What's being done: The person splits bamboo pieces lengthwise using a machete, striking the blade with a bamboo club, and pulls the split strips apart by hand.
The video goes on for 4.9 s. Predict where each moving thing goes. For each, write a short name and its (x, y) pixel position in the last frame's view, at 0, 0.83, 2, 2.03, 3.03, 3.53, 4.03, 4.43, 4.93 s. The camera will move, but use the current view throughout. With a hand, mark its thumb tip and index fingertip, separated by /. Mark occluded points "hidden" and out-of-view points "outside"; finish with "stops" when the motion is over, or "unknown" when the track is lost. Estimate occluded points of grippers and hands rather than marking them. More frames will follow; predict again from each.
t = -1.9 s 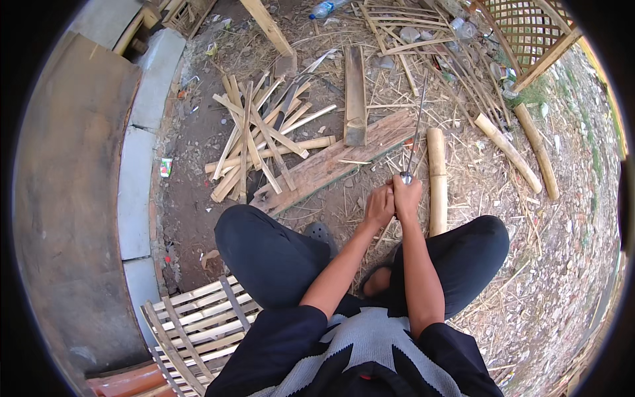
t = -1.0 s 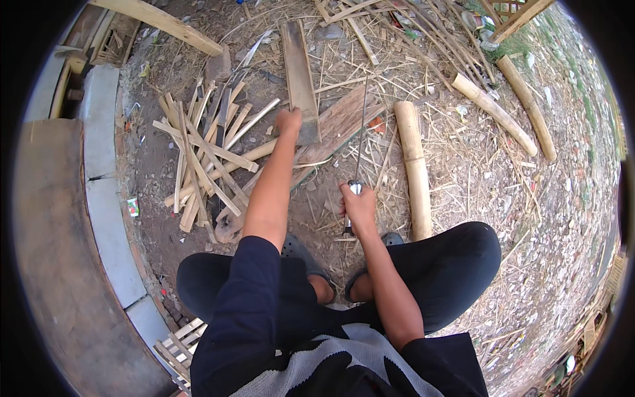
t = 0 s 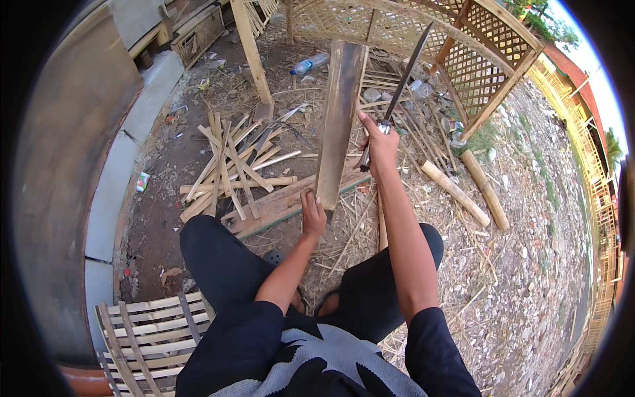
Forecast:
machete: (397, 95) (370, 127) (340, 119) (339, 119) (317, 106) (320, 107) (317, 106) (335, 75) (316, 103)
wide half-split bamboo piece: (338, 121) (327, 156) (294, 127) (296, 126) (301, 123) (303, 122) (301, 123) (296, 121) (294, 124)
left hand: (318, 198)/(315, 190) (327, 110)/(322, 103) (291, 90)/(280, 87) (293, 89)/(281, 87) (307, 88)/(297, 88) (308, 88)/(298, 75) (305, 88)/(294, 77) (300, 88)/(290, 77) (299, 89)/(291, 79)
right hand: (360, 115)/(362, 121) (336, 137)/(338, 144) (330, 139)/(343, 126) (328, 138)/(341, 125) (307, 120)/(316, 116) (309, 123)/(321, 116) (308, 119)/(319, 114) (312, 88)/(321, 94) (305, 119)/(316, 128)

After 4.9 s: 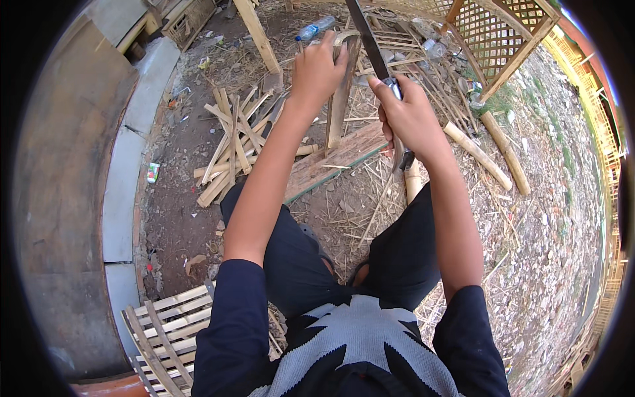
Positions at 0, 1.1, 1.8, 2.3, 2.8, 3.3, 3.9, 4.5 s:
machete: (379, 66) (339, 58) (352, 50) (340, 58) (341, 42) (334, 61) (346, 55) (359, 53)
wide half-split bamboo piece: (340, 91) (312, 91) (314, 91) (317, 85) (310, 85) (316, 89) (325, 83) (338, 68)
left hand: (346, 49)/(332, 37) (317, 49)/(306, 36) (312, 48)/(300, 36) (315, 41)/(298, 32) (309, 44)/(293, 34) (313, 45)/(296, 35) (322, 44)/(303, 31) outside
right hand: (369, 85)/(378, 97) (332, 74)/(351, 79) (346, 68)/(357, 80) (332, 78)/(342, 85) (325, 59)/(339, 68) (325, 81)/(342, 87) (336, 75)/(352, 79) (351, 73)/(369, 78)

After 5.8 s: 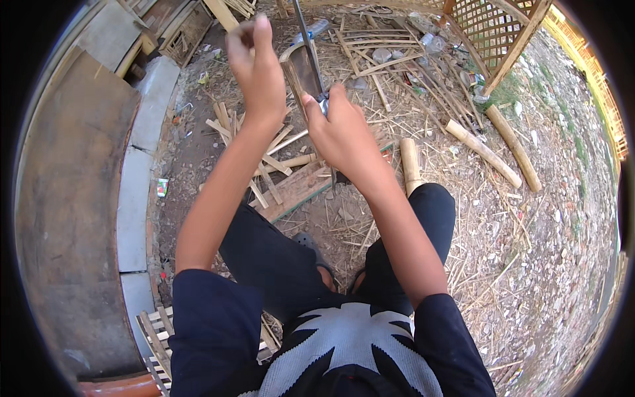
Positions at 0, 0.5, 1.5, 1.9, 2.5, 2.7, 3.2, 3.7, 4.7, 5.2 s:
machete: (316, 74) (286, 94) (265, 102) (259, 104) (249, 111) (239, 109) (223, 119) (225, 126) (249, 140) (259, 153)
wide half-split bamboo piece: (303, 81) (281, 88) (277, 114) (270, 118) (258, 131) (248, 127) (232, 134) (233, 137) (246, 130) (257, 129)
round bamboo club: (411, 167) (411, 167) (402, 165) (511, 75) (465, 27) (486, 3) outside (434, 2) (374, 65) (355, 100)
left hand: (270, 20)/(272, 22) (263, 122)/(303, 130) (251, 127)/(269, 147) (250, 129)/(266, 150) (242, 142)/(255, 162) (233, 141)/(248, 161) (218, 148)/(236, 164) (220, 153)/(236, 167) (244, 168)/(260, 180) (251, 172)/(265, 184)
right hand: (313, 98)/(331, 104) (276, 108)/(295, 129) (411, 228)/(426, 222) (475, 112)/(514, 103) (421, 68)/(457, 37) (407, 64)/(450, 32) (377, 51)/(424, 19) (365, 68)/(415, 28) (374, 129)/(399, 96) (368, 152)/(384, 116)

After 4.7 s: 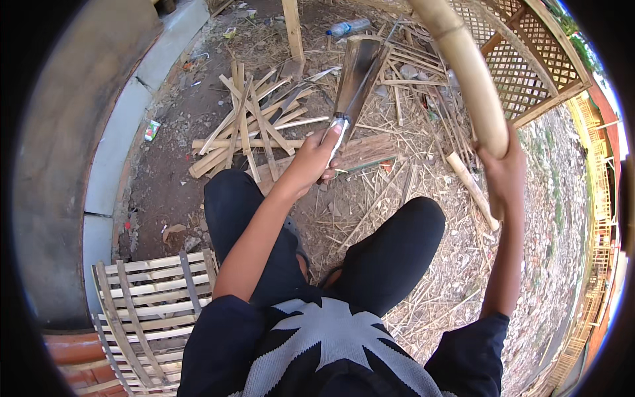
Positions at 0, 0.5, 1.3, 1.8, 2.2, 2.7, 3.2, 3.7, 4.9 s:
machete: (354, 99) (352, 118) (343, 114) (338, 113) (341, 121) (339, 125) (330, 131) (336, 141) (340, 149)
wide half-split bamboo piece: (355, 87) (360, 92) (351, 81) (346, 75) (351, 79) (347, 78) (340, 74) (347, 87) (346, 99)
round bamboo club: (476, 89) (440, 105) (489, 66) (474, 74) (407, 121) (393, 112) (443, 59) (439, 72) (437, 107)
narrow bamboo strip: hidden hidden hidden hidden hidden (362, 81) (357, 76) (363, 90) (362, 97)
left hand: (339, 126)/(343, 146) (339, 133)/(341, 152) (332, 135)/(336, 152) (327, 132)/(333, 148) (334, 142)/(340, 156) (330, 146)/(334, 161) (325, 148)/(331, 162) (331, 156)/(333, 170) (336, 161)/(336, 176)
right hand: (480, 143)/(499, 126) (451, 158)/(469, 133) (482, 111)/(500, 105) (475, 139)/(496, 127) (422, 175)/(437, 156) (412, 155)/(430, 136) (426, 120)/(444, 107) (432, 118)/(447, 110) (429, 134)/(442, 128)

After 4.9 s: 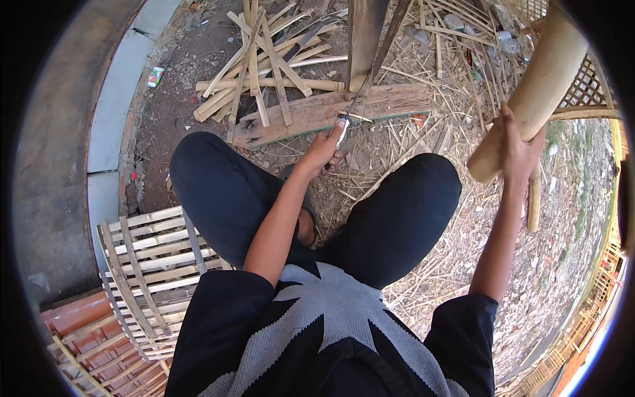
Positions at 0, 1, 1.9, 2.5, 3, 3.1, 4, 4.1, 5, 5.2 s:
machete: (351, 104) (351, 119) (377, 104) (384, 111) (372, 116) (368, 120) (337, 142) (329, 146) hidden hidden
wide half-split bamboo piece: (365, 35) (379, 59) (325, 176) (324, 180) (314, 157) (310, 150) (288, 39) (287, 44) (232, 65) (225, 60)
round bamboo club: (541, 84) (466, 83) (457, 276) stops
narrow bamboo strip: (391, 35) (436, 109) (412, 155) (404, 161) (442, 116) (443, 117) (553, 124) (554, 105) (300, 23) (266, 39)
left hand: (344, 123)/(344, 142) (341, 132)/(341, 152) (334, 157)/(344, 162) (330, 158)/(342, 158) (347, 131)/(345, 121) (343, 129)/(339, 120) (309, 105)/(297, 110) (307, 112)/(297, 115) (230, 123)/(235, 130) (223, 112)/(230, 119)
right hand: (490, 112)/(508, 106) (459, 145)/(474, 137) (463, 225)/(472, 218) (423, 262)/(427, 244) (534, 171)/(525, 157) (534, 166)/(524, 153) unknown

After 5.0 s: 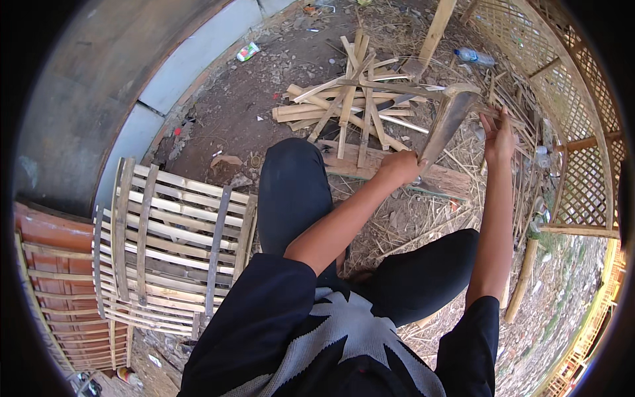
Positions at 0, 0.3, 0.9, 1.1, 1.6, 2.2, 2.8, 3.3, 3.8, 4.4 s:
machete: hidden hidden hidden (408, 135) (442, 152) (457, 207) (462, 261) (523, 273) (567, 283) (569, 246)
wide half-split bamboo piece: (446, 124) (433, 112) (421, 88) (423, 86) (441, 92) (490, 157) (533, 210) (543, 210) (547, 206) (540, 199)
narrow bamboo strip: (437, 95) (397, 87) (372, 87) (372, 87) (372, 87) (372, 87) hidden hidden hidden hidden
left hand: (425, 161)/(411, 164) (416, 147)/(405, 151) (409, 120)/(403, 126) (411, 120)/(404, 125) (440, 128)/(429, 134) (473, 190)/(459, 183) (545, 209)/(535, 197) (559, 203)/(554, 186) (569, 195)/(565, 169) (565, 190)/(561, 161)
right hand: (505, 109)/(496, 105) (449, 63)/(437, 63) (422, 66)/(412, 66) (441, 51)/(427, 57) (472, 141)/(456, 150) (463, 195)/(453, 187) (449, 268)/(441, 273) (505, 291)/(499, 289) (551, 302)/(547, 298) (550, 269)/(543, 266)

